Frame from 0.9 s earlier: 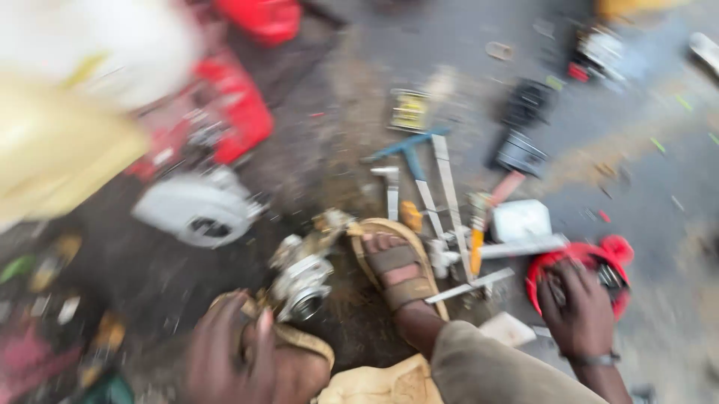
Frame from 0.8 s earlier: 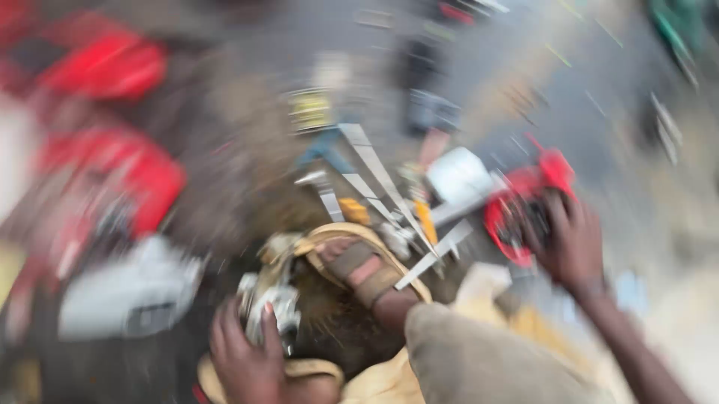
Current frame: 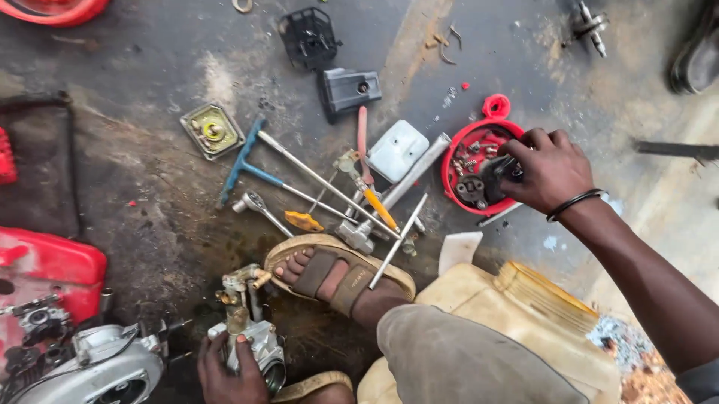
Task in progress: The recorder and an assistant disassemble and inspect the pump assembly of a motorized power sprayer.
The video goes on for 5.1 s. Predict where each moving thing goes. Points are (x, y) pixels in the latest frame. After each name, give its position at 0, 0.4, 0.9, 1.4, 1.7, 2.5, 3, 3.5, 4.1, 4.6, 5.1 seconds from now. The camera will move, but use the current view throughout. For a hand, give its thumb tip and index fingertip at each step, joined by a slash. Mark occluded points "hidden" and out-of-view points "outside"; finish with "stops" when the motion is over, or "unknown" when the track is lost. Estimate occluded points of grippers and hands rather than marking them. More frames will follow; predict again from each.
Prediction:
orange spray pipe with brass nozzle ends: (379, 206) (379, 206) (379, 206) (379, 206) (379, 206) (379, 206) (379, 206) (379, 206) (427, 207) (438, 144) (385, 137)
black plastic air filter housing: (504, 175) (490, 183) (457, 218) (457, 218) (457, 218) (463, 210) (466, 208) (491, 210) stops
steel T-handle socket wrench: (328, 185) (328, 185) (328, 185) (328, 185) (328, 185) (328, 185) (328, 185) (328, 185) (331, 205) (331, 181) (331, 181)
left hand: (242, 338)/(226, 338) (238, 338)/(224, 336) (231, 347)/(218, 342) (227, 353)/(216, 348) (228, 349)/(219, 345) (223, 356)/(223, 351) (211, 362)/(211, 356) (214, 363)/(211, 358) (213, 360)/(209, 357) (223, 348)/(209, 345) (249, 330)/(184, 312)
right hand: (503, 188)/(504, 151) (486, 187)/(488, 163) (539, 176)/(503, 165) (470, 189)/(472, 177) (463, 192)/(469, 180) (467, 189)/(470, 173) (474, 188)/(474, 182) (457, 226)/(449, 205) (416, 217)/(416, 210) (432, 158)/(424, 143) (475, 195)/(474, 187)

